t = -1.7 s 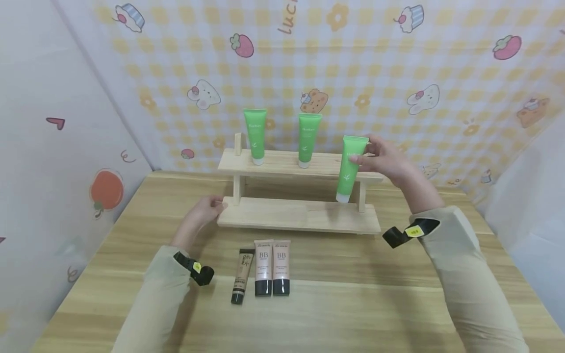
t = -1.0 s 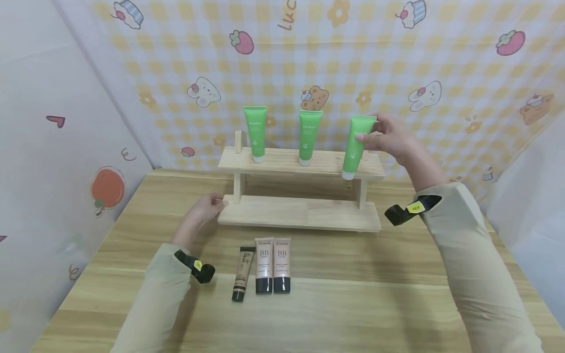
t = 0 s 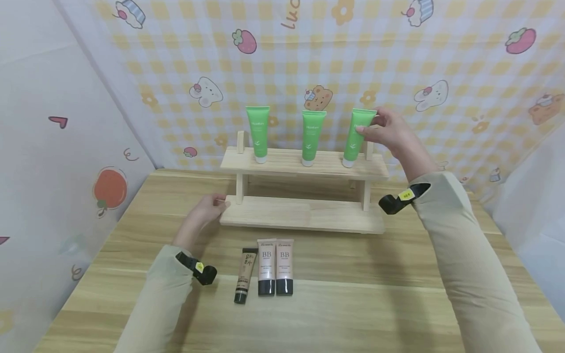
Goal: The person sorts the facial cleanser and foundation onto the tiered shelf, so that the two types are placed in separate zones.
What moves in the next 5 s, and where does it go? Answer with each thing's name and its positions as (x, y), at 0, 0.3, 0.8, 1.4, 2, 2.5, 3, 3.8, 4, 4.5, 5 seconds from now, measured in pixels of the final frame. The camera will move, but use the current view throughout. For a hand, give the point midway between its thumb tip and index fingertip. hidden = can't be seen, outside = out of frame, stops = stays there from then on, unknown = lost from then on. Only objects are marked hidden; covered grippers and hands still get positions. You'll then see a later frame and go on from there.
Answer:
right hand: (355, 120) (355, 123) (357, 125) (359, 123) (366, 133) (354, 151) (334, 166) (314, 191) (310, 196) (298, 212) (291, 235)

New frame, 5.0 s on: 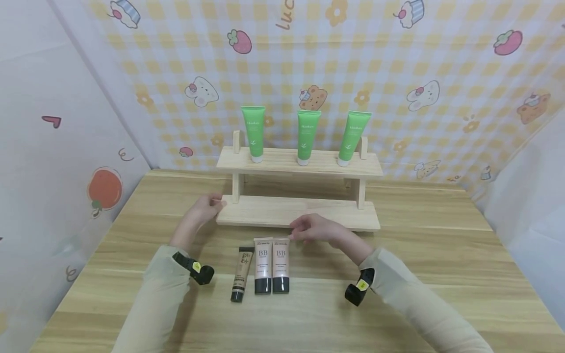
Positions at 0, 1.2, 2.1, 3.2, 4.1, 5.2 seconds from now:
pink BB cream tube with black cap: (281, 265) (280, 267) (280, 268) (287, 250) (276, 227) (258, 202)
right hand: (287, 234) (280, 253) (279, 251) (283, 242) (273, 221) (256, 198)

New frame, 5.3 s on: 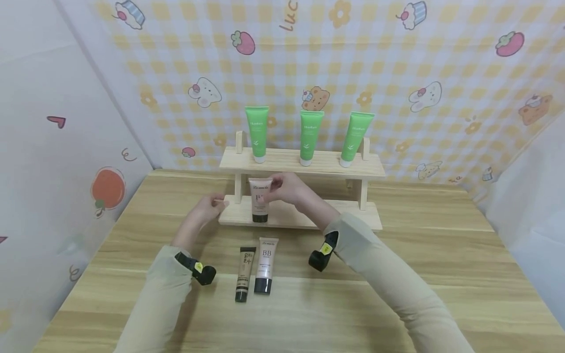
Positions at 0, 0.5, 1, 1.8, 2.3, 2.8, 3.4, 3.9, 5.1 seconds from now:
right hand: (257, 196) (252, 190) (249, 190) (252, 192) (259, 195) (266, 208) (262, 235) (265, 246) (260, 250)

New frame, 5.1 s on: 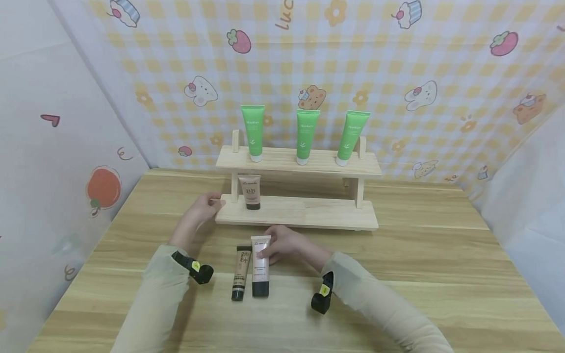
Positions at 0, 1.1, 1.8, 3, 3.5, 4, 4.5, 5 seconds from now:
pink BB cream tube with black cap: (260, 266) (272, 249) (284, 228) (300, 196) stops
right hand: (257, 249) (268, 237) (280, 218) (296, 189) (300, 182) (300, 185) stops

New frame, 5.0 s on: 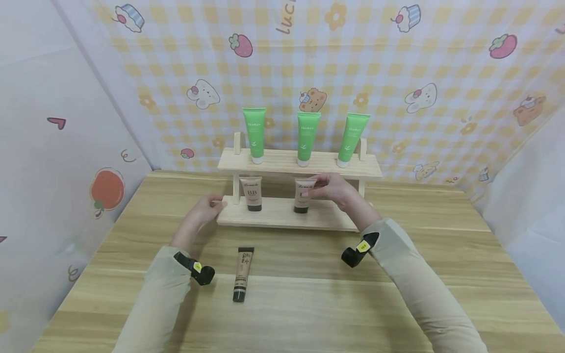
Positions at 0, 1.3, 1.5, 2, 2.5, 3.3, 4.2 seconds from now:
right hand: (301, 190) (312, 206) (311, 210) (297, 225) (282, 234) (261, 243) (244, 256)

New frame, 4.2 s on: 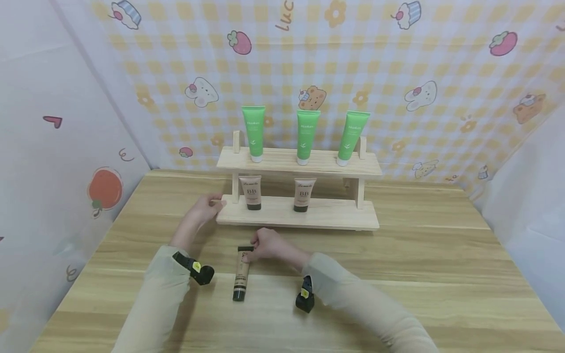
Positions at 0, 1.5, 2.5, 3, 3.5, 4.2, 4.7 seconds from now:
slim beige and black foundation tube: (242, 273) (246, 270) (267, 261) (278, 259) (296, 254) (313, 241) (328, 224)
right hand: (244, 256) (235, 263) (259, 252) (269, 251) (287, 246) (306, 234) (324, 213)

